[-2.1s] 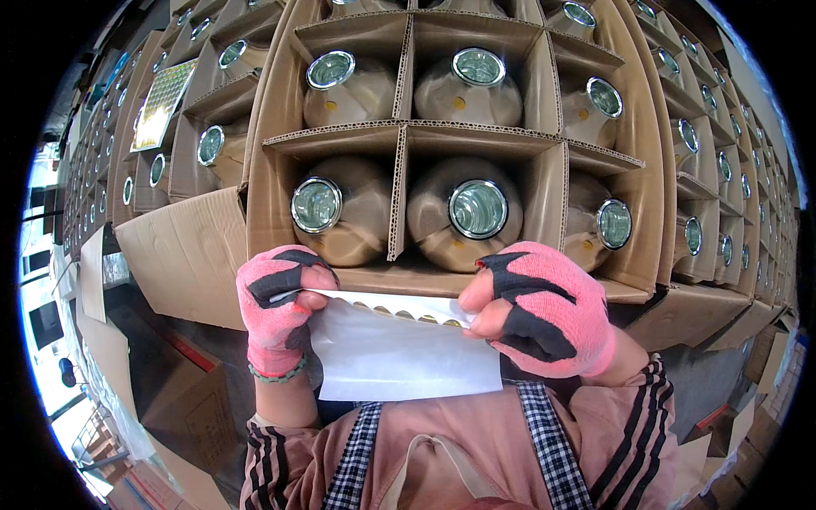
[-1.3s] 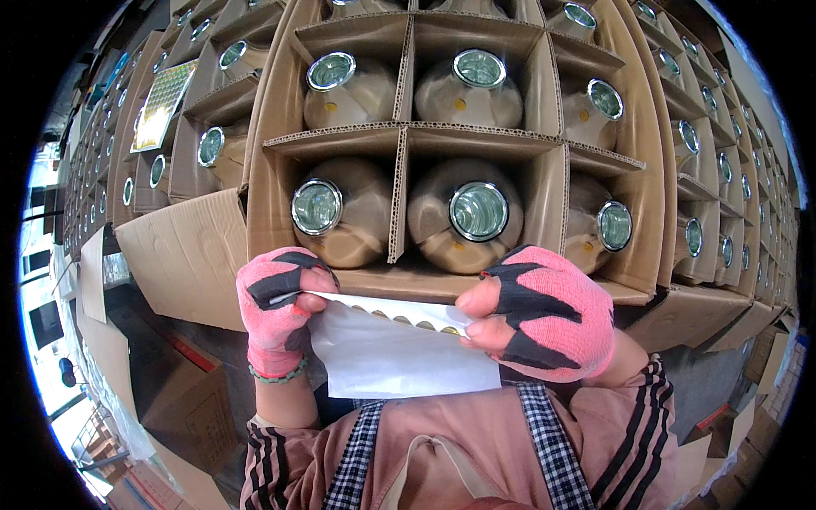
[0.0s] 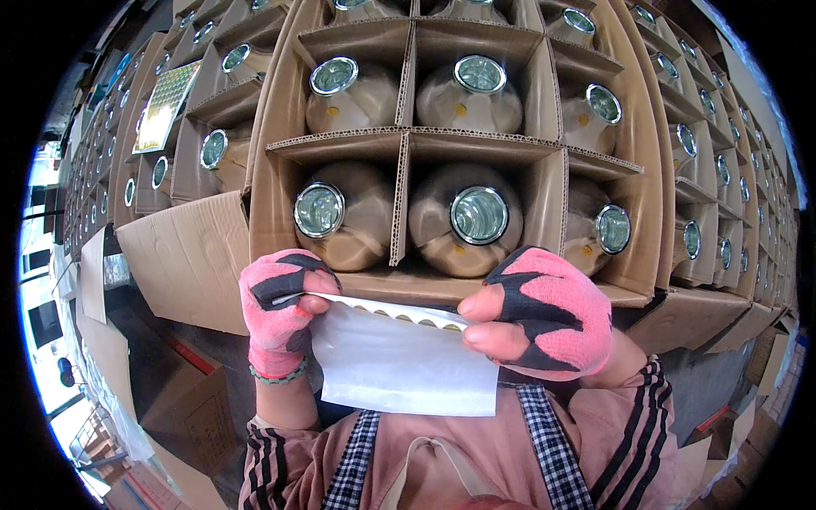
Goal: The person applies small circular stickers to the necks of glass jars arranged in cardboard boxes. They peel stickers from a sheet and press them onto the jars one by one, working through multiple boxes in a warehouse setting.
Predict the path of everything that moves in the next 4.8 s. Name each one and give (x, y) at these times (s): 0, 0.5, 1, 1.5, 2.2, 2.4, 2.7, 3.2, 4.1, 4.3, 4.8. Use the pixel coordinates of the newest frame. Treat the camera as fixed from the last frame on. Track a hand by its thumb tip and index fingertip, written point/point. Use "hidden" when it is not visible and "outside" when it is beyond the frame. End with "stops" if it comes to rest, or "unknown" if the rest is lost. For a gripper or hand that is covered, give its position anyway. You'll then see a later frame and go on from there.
white sticker backing sheet: (405, 358) (405, 355) (403, 352) (406, 353) (402, 354) (402, 358) (400, 358) (401, 356) (414, 329) (412, 318) (414, 319)
left hand: (323, 318)/(329, 290) (325, 316)/(331, 288) (324, 315)/(329, 287) (323, 315)/(329, 288) (324, 313)/(329, 287) (321, 313)/(328, 285) (317, 312)/(327, 285) (316, 310)/(323, 284) (330, 286)/(332, 270) (331, 276)/(334, 257) (337, 279)/(336, 262)
right hand: (471, 348)/(473, 337) (482, 355)/(476, 339) (472, 357)/(485, 345) (479, 344)/(482, 341) (494, 342)/(471, 335) (493, 334)/(468, 344) (493, 331)/(473, 346) (484, 337)/(484, 334) (644, 126)/(651, 110) (586, 18)/(595, 14) (554, 43)/(548, 29)

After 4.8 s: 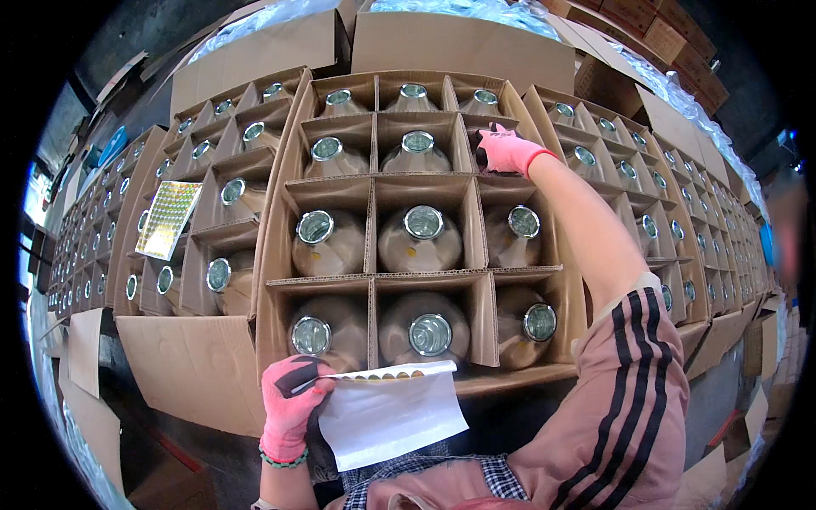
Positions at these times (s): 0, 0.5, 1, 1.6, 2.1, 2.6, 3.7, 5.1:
white sticker backing sheet: (390, 413) (389, 413) (381, 416) (352, 389) (374, 383) (338, 353) (241, 367) (253, 386)
round gold sticker: hidden hidden hidden hidden hidden hidden (276, 358) (280, 382)
round gold sticker: hidden hidden hidden hidden hidden hidden (266, 355) (269, 377)
round gold sticker: hidden hidden hidden hidden hidden hidden (256, 352) (259, 371)
left hand: (329, 387)/(327, 374) (328, 386)/(326, 376) (324, 379)/(326, 376) (293, 361)/(294, 351) (318, 354)/(317, 348) (278, 320)/(281, 307) (223, 346)/(234, 338) (228, 358)/(236, 348)
right hand: (487, 165)/(482, 152) (491, 163)/(475, 146) (527, 195)/(531, 165) (472, 396)/(484, 379) (476, 392)/(492, 378) (502, 385)/(525, 362) (270, 368)/(274, 344) (311, 402)/(299, 369)

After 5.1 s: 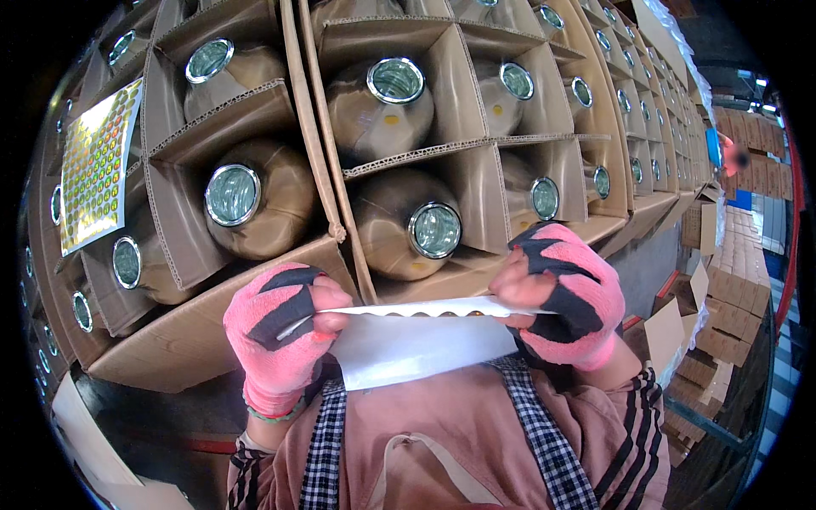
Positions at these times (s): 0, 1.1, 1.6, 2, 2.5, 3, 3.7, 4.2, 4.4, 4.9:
white sticker backing sheet: (425, 342) (426, 336) (427, 308) (404, 280) (395, 270) (405, 274) (399, 305) (398, 310) (402, 315) (395, 322)
round gold sticker: (476, 314) (475, 285) (514, 280) hidden hidden hidden hidden hidden hidden hidden
round gold sticker: (447, 315) (451, 289) (459, 265) (427, 234) (420, 222) (433, 217) (419, 236) (420, 247) (417, 250) (435, 263)
round gold sticker: (420, 315) (427, 292) (438, 270) (403, 241) (397, 227) (410, 223) (393, 242) (395, 252) (390, 255) (410, 258)
left hand: (344, 326)/(336, 301) (357, 310)/(344, 288) (344, 295)/(338, 273) (309, 284)/(298, 257) (307, 270)/(298, 248) (314, 262)/(309, 240) (320, 281)/(313, 247) (319, 286)/(313, 247) (318, 287)/(309, 246) (307, 285)/(304, 250)
right hand: (500, 316)/(511, 284) (499, 295)/(498, 291) (515, 284)/(534, 269) (547, 29)/(554, 22) (466, 28)/(452, 8) (470, 1)/outside (453, 250)/(465, 224) (453, 254)/(460, 224) (458, 265)/(448, 243) (469, 282)/(452, 271)

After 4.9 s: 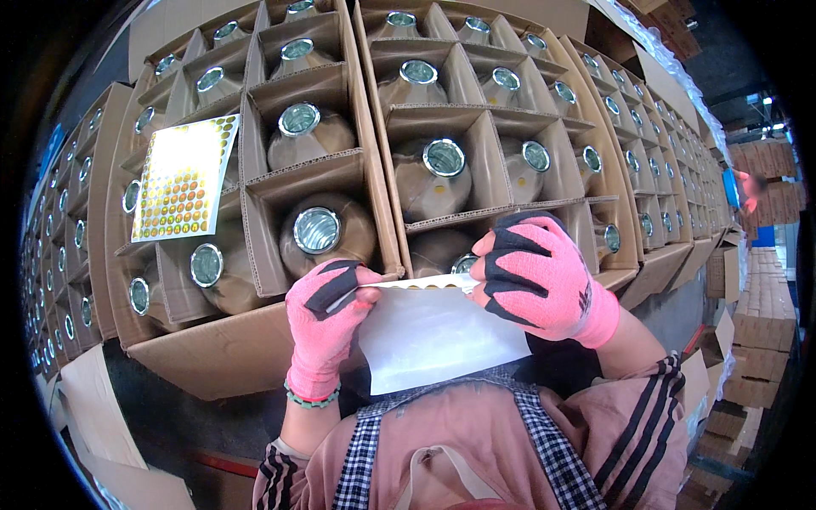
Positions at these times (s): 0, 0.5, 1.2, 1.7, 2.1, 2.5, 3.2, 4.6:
white sticker backing sheet: (437, 334) (442, 325) (439, 317) (439, 310) (438, 312) (444, 309) (442, 323) (454, 281)
round gold sticker: (451, 287) (449, 277) (447, 264) (448, 261) (445, 272) (450, 272) (455, 279) hidden
round gold sticker: hidden (430, 278) (430, 266) (432, 264) (427, 275) (433, 275) (430, 275) (445, 248)
left hand: (371, 304)/(371, 278) (373, 294)/(372, 272) (372, 282)/(373, 265) (373, 281)/(373, 262) (386, 295)/(383, 273) (388, 294)/(385, 274) (376, 289)/(372, 274) (393, 267)/(387, 258)
right hand: (493, 306)/(481, 294) (498, 179)/(501, 161) (407, 93)/(394, 83) (471, 232)/(482, 183) (474, 275)/(480, 254) (484, 273)/(486, 255) (482, 290)/(469, 287) (564, 61)/(568, 61)

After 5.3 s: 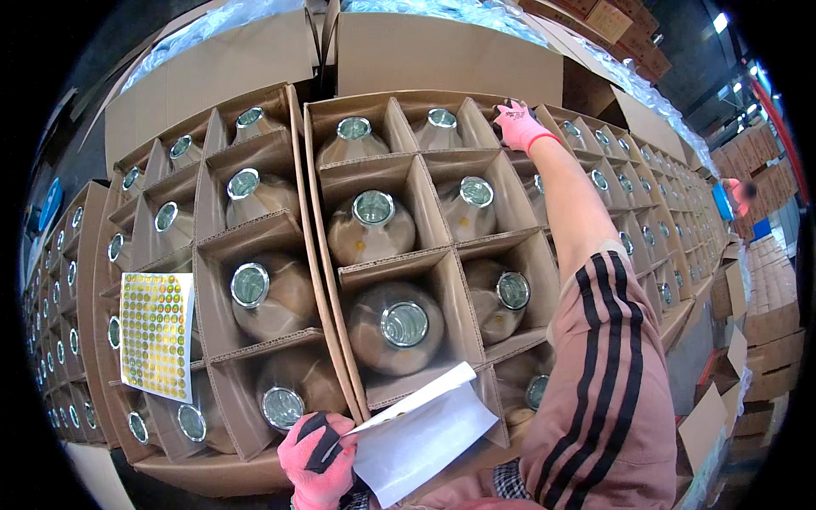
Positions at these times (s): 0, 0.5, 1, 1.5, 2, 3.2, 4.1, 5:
white sticker backing sheet: (418, 432) (417, 433) (414, 432) (411, 457) (409, 475) (401, 477) (404, 478) (417, 440)
round gold sticker: hidden hidden hidden (410, 427) hidden (400, 441) (407, 442) hidden
round gold sticker: hidden hidden hidden (395, 431) hidden (386, 447) (387, 439) (385, 411)
left hand: (349, 440)/(342, 427) (350, 441)/(342, 428) (351, 439)/(345, 425) (354, 450)/(347, 437) (370, 464)/(363, 442) (363, 464)/(358, 449) (352, 455)/(348, 438) (345, 428)/(343, 420)
right hand: (510, 140)/(498, 125) (504, 130)/(499, 118) (566, 191)/(558, 191) (452, 458)/(458, 423) (442, 441)/(445, 431) (435, 434)/(427, 432) (434, 451)/(423, 454) (438, 134)/(439, 126)

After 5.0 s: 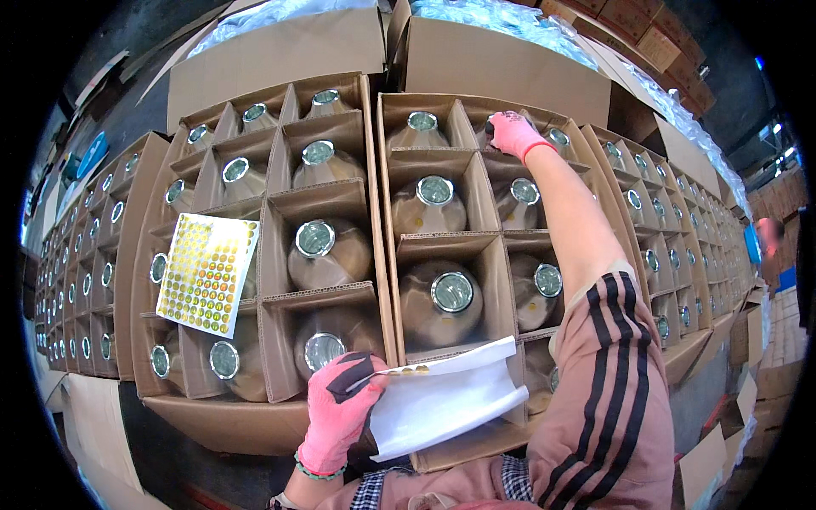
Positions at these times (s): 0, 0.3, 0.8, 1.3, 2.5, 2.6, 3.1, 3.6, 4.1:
white sticker backing sheet: (446, 400) (443, 406) (444, 399) (423, 420) (418, 428) (418, 434) (415, 430) (433, 415) (438, 408)
round gold sticker: (422, 368) (425, 370) (427, 362) hidden (417, 393) (415, 394) (409, 391) hidden hidden
left hand: (381, 380)/(381, 372) (386, 381)/(381, 371) (384, 377)/(383, 368) (395, 402)/(391, 385) (386, 408)/(386, 392) (384, 406)/(382, 393) (382, 401)/(378, 386) (386, 393)/(385, 380) (396, 393)/(391, 383)
right hand: (494, 139)/(494, 132) (496, 137)/(494, 130) (521, 143)/(529, 132) (445, 389)/(447, 370) (443, 396)/(446, 385) (441, 400)/(449, 386) (451, 405)/(431, 395) (486, 248)/(478, 220) (418, 141)/(419, 128)

